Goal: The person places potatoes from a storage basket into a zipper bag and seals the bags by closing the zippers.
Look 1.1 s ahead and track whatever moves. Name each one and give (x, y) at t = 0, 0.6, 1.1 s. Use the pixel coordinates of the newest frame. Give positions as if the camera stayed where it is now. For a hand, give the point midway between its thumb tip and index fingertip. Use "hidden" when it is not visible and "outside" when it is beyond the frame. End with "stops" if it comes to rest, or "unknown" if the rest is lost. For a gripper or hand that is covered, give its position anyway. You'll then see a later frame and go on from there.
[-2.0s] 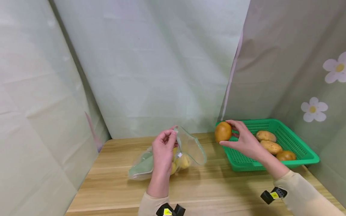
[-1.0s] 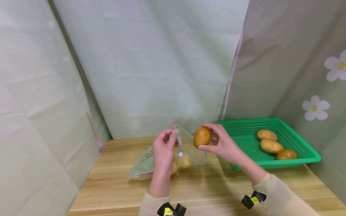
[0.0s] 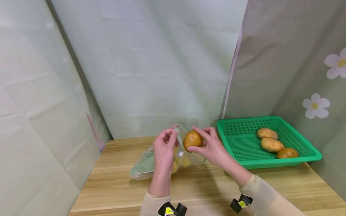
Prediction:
smooth brown potato: (192, 141) (187, 144) (183, 148)
right hand: (185, 138) (186, 143) (184, 149)

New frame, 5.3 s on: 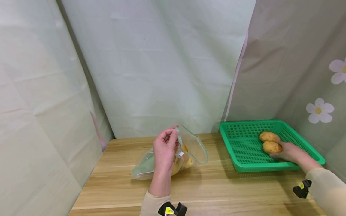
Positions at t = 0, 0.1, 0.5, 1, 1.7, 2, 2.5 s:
speckled golden potato: hidden hidden (273, 148) (273, 146) (272, 145) (269, 140) (258, 134)

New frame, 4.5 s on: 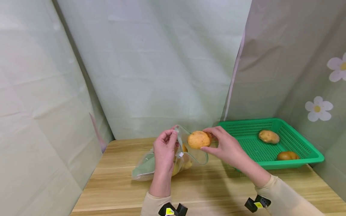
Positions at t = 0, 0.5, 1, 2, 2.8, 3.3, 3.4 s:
speckled golden potato: (200, 140) (193, 144) (190, 143) (184, 146) (180, 148) stops
right hand: (196, 141) (188, 145) (186, 145) (179, 147) (180, 150) (195, 145) (199, 144)

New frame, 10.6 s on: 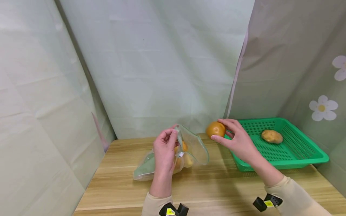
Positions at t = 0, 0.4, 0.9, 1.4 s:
smooth dark brown potato: hidden (201, 139) (194, 144) (195, 153)

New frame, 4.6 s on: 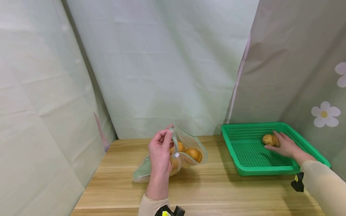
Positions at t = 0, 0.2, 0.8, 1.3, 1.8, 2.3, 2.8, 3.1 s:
pale tan potato: (271, 140) (270, 140) (270, 140) (269, 140) (269, 141) (270, 139) (266, 134) (261, 131)
right hand: (266, 138) (265, 138) (264, 139) (264, 140) (265, 141) (267, 139) (262, 133) (257, 130)

